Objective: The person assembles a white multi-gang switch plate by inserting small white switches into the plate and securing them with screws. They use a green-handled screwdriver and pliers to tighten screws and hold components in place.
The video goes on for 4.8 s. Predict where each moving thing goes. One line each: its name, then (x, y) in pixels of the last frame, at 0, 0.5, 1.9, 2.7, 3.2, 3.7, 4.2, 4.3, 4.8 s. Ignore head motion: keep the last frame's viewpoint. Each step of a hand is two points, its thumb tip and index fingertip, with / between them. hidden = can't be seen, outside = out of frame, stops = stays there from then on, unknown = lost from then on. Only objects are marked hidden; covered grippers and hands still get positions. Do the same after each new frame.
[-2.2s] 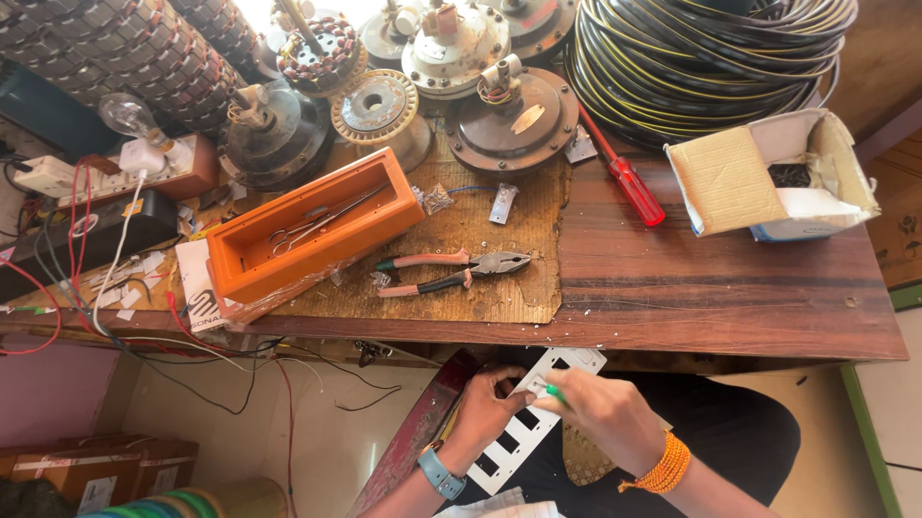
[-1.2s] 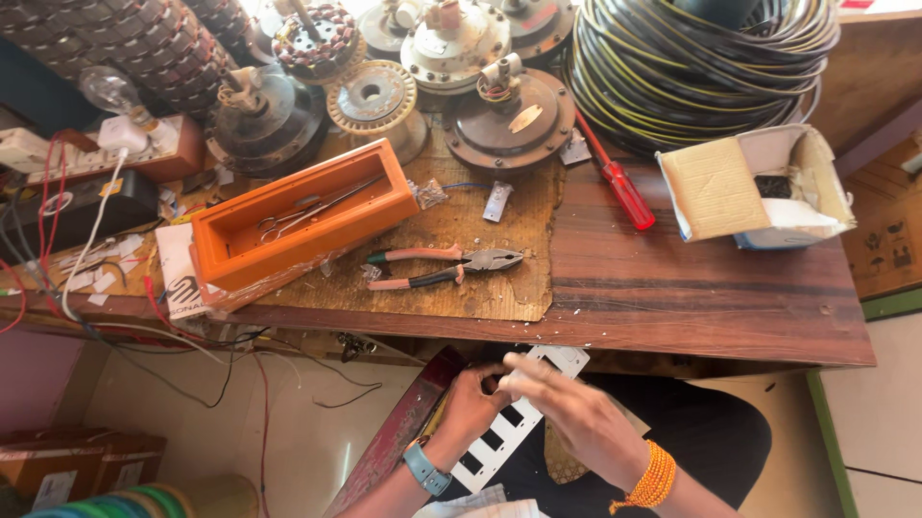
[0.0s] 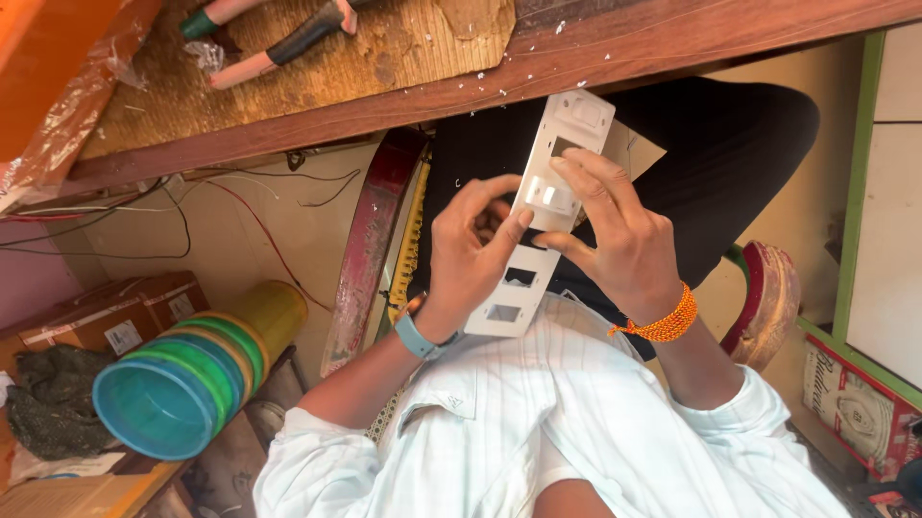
white multi-gang switch plate: (543, 216) (646, 261) (662, 115) (575, 72) (549, 58) (534, 58) (523, 56) stops
green-handled screwdriver: hidden hidden (726, 82) (631, 62) outside outside (659, 10) (661, 3) outside
pliers with pink and black handles: (324, 11) (324, 11) (451, 47) (426, 47) (412, 31) (405, 22) (399, 17) stops
left hand: (530, 213)/(524, 184) (340, 59)/outside (379, 107)/outside (340, 62)/outside (352, 45)/outside (358, 48)/outside (363, 56)/outside (363, 55)/outside (367, 51)/outside
right hand: (530, 240)/(561, 159) (649, 218)/(663, 148) (616, 134)/outside (561, 82)/outside outside outside (646, 24)/outside (655, 21)/outside (665, 11)/outside

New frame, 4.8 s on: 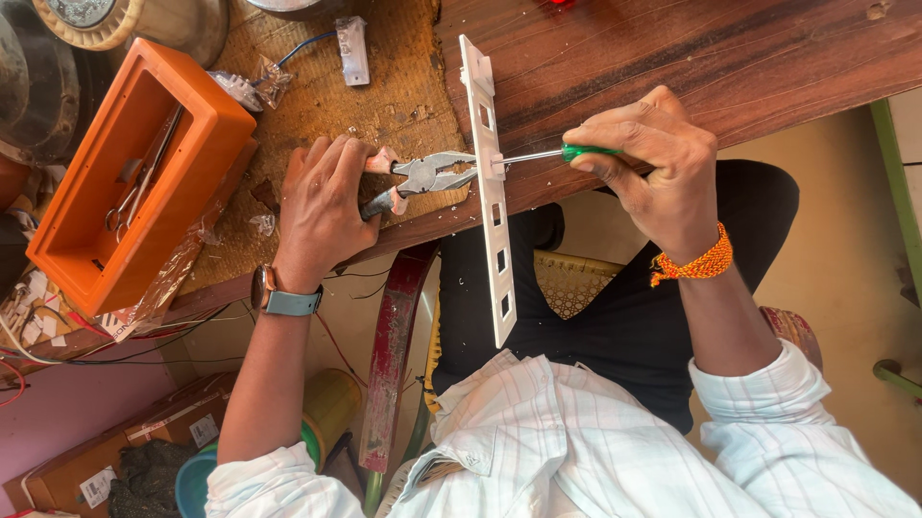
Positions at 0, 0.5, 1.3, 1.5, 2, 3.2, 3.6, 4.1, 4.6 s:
white multi-gang switch plate: (490, 189) (493, 188) (497, 193) (496, 192) (496, 186) (504, 190) (484, 197) (703, 76) (567, 124)
green-handled screwdriver: (566, 152) (570, 150) (569, 152) (565, 150) (564, 145) (588, 143) (486, 271) hidden hidden
pliers with pink and black handles: (395, 178) (397, 180) (397, 183) (396, 181) (395, 180) (402, 185) (397, 183) (347, 144) (441, 199)
left hand: (377, 206)/(370, 158) (377, 207)/(368, 159) (369, 206)/(368, 165) (368, 205)/(366, 165) (365, 206)/(365, 165) (363, 205)/(366, 169) (358, 210)/(362, 166) (365, 189)/(350, 129) (425, 240)/(402, 147)
right hand: (568, 162)/(574, 132) (571, 158)/(573, 130) (571, 160)/(558, 137) (585, 144)/(562, 137) (576, 170)/(565, 133) (580, 175)/(564, 149) (512, 231)/(490, 232) (741, 19)/(695, 18) (569, 100)/(539, 112)

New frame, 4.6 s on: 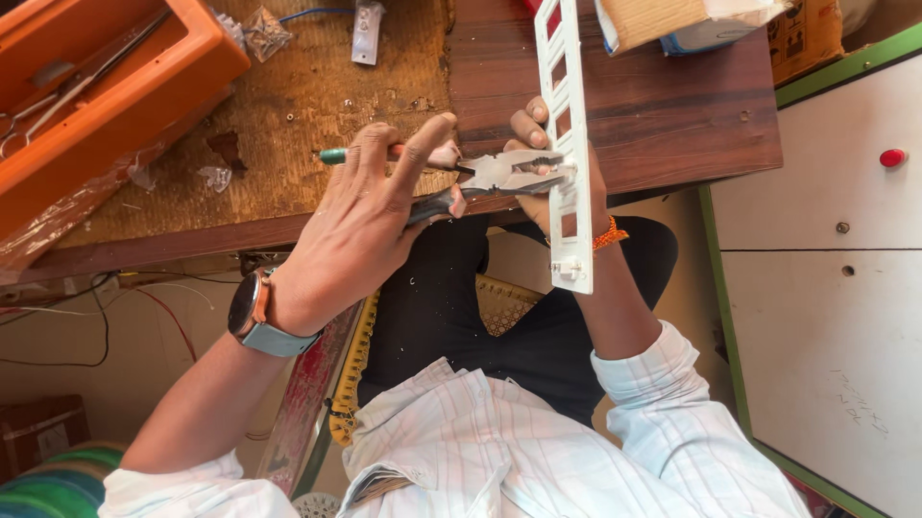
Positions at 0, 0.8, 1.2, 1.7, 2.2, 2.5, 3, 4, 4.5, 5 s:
white multi-gang switch plate: (566, 137) (533, 153) (504, 141) (522, 129) (523, 127) (520, 128) (521, 131) (520, 144) stops
green-handled screwdriver: hidden (552, 104) (595, 151) (585, 177) (575, 176) (573, 176) (587, 168) (567, 183) (560, 187) (578, 181)
pliers with pink and black handles: (455, 176) (440, 195) (410, 189) (378, 189) (370, 181) (372, 181) (375, 185) (384, 191) (391, 199) (384, 187)
left hand: (421, 218)/(439, 115) (394, 204)/(399, 163) (368, 195)/(380, 161) (380, 196)/(386, 157) (380, 198)/(388, 148) (375, 197)/(385, 149) (374, 198)/(384, 154) (365, 204)/(380, 163) (372, 210)/(389, 165) (371, 201)/(389, 159)
right hand: (572, 116)/(544, 122) (540, 105)/(517, 118) (603, 157)/(602, 150) (587, 188)/(591, 166) (574, 184)/(587, 165) (573, 182)/(586, 166) (594, 177)/(598, 158) (579, 194)/(565, 168) (587, 183)/(558, 172) (582, 164)/(560, 186)

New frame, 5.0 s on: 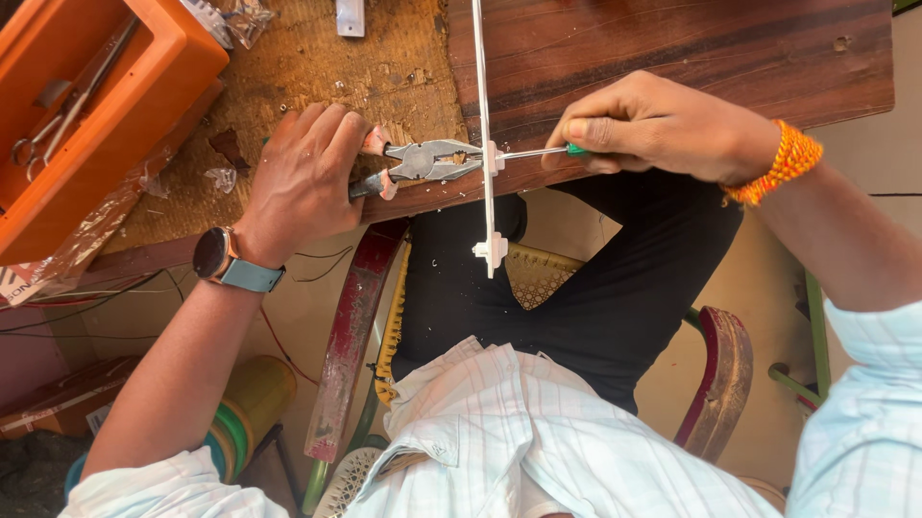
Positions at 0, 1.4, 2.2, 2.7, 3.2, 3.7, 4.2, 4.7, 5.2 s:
white multi-gang switch plate: (486, 118) (541, 89) (694, 39) stops
green-handled screwdriver: (573, 148) (527, 34) hidden hidden (580, 115) (446, 120) (444, 96) (465, 97) (456, 97)
pliers with pink and black handles: (385, 163) (376, 143) (390, 162) stops
small white switch: (350, 16) (350, 16) (336, 43) (348, 95) (352, 102) (365, 113) (391, 94) (400, 96) (392, 97)
left hand: (356, 185)/(363, 141) (338, 186)/(343, 101) (345, 60)/(328, 9) (383, 108)/(354, 42) (383, 132)/(357, 53) (386, 145)/(381, 68) (412, 128)/(362, 70) (411, 128)/(392, 53) (409, 126)/(369, 65)
right hand: (574, 130)/(557, 155) (500, 60)/(508, 22) (467, 223)/(461, 205) (475, 232)/(467, 224) (562, 127)/(561, 114) (439, 136)/(441, 106) (440, 114)/(438, 87) (443, 110)/(459, 86) (437, 101)/(438, 75)

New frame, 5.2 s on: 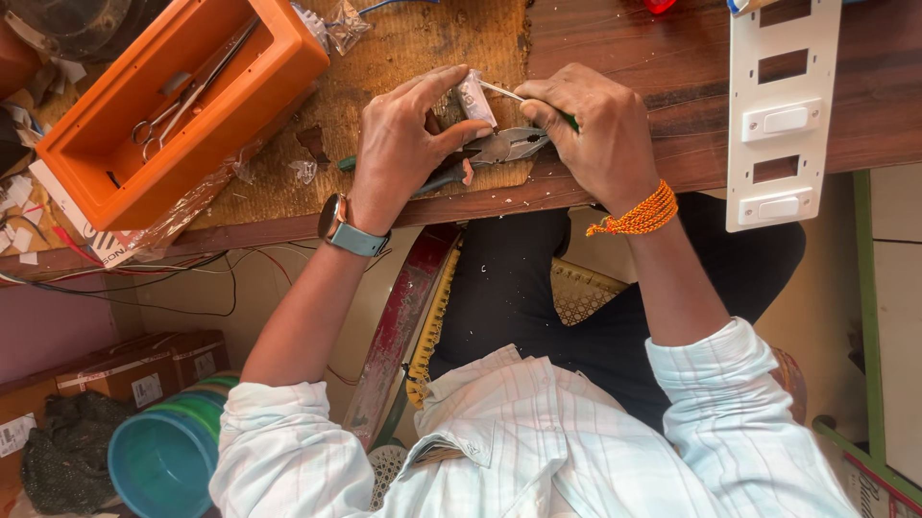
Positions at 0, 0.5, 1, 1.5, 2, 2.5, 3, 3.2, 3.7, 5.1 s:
green-handled screwdriver: (539, 105) (530, 130) (564, 102) (544, 118) (529, 134) (555, 86) (534, 104) (513, 127) (581, 77) (623, 65)
small white switch: (475, 101) (467, 98) (472, 110) (481, 115) (460, 71) (449, 80) (457, 79) (457, 67) (472, 55) (603, 59)
left hand: (487, 129)/(459, 69) (479, 120)/(460, 64) (461, 123)/(477, 86) (462, 127)/(478, 91) (453, 73)/(445, 55) (454, 82)/(447, 50) (464, 85)/(453, 52) (465, 78)/(449, 50) (480, 67)/(476, 39) (523, 48)/(536, 47)
right hand: (521, 107)/(524, 84) (539, 128)/(533, 121) (544, 113)/(553, 97) (541, 130)/(538, 107) (534, 155)/(522, 138) (547, 102)/(550, 86) (518, 118)/(514, 108) (527, 126)/(525, 123) (539, 81)/(562, 74) (595, 77)/(581, 36)

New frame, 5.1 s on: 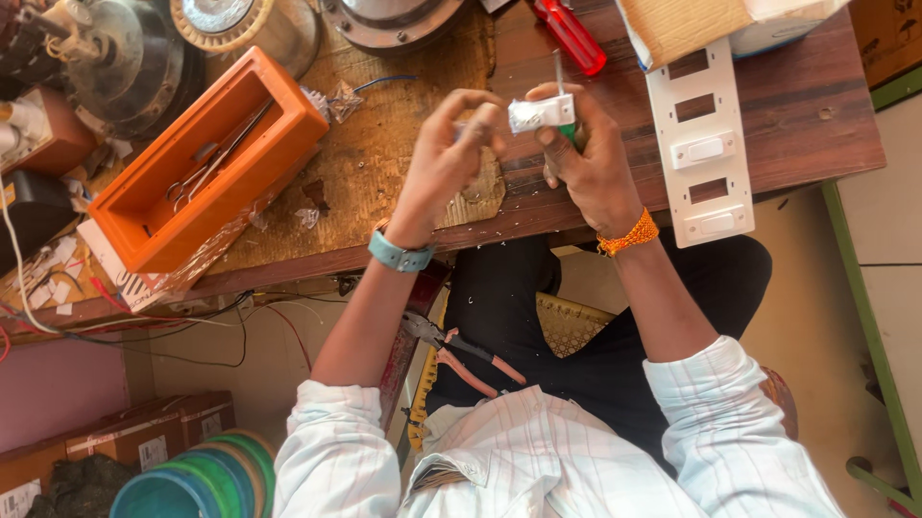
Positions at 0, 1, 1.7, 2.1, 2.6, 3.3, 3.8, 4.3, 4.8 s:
green-handled screwdriver: (565, 118) (568, 124) (578, 119) (573, 115) (552, 107) (529, 138) (506, 150) (547, 124) (815, 260)
small white switch: (543, 114) (544, 127) (542, 115) (536, 110) (514, 111) (493, 136) (464, 149) (437, 172) (405, 171)
clear plastic wrapper: (521, 115) (515, 131) (486, 104) hidden hidden hidden hidden hidden hidden
left hand: (486, 111)/(498, 109) (525, 126)/(528, 115) (470, 94)/(478, 80) outside outside (480, 167)/(465, 121) (444, 163)/(424, 132) (426, 170)/(411, 137) (400, 171)/(417, 162)
right hand: (540, 127)/(531, 99) (531, 142)/(532, 122) (536, 128)/(538, 103) (520, 121)/(534, 97) (504, 131)/(512, 101) (477, 151)/(483, 123) (459, 164)/(468, 131) (502, 120)/(515, 103) (800, 235)/(790, 216)

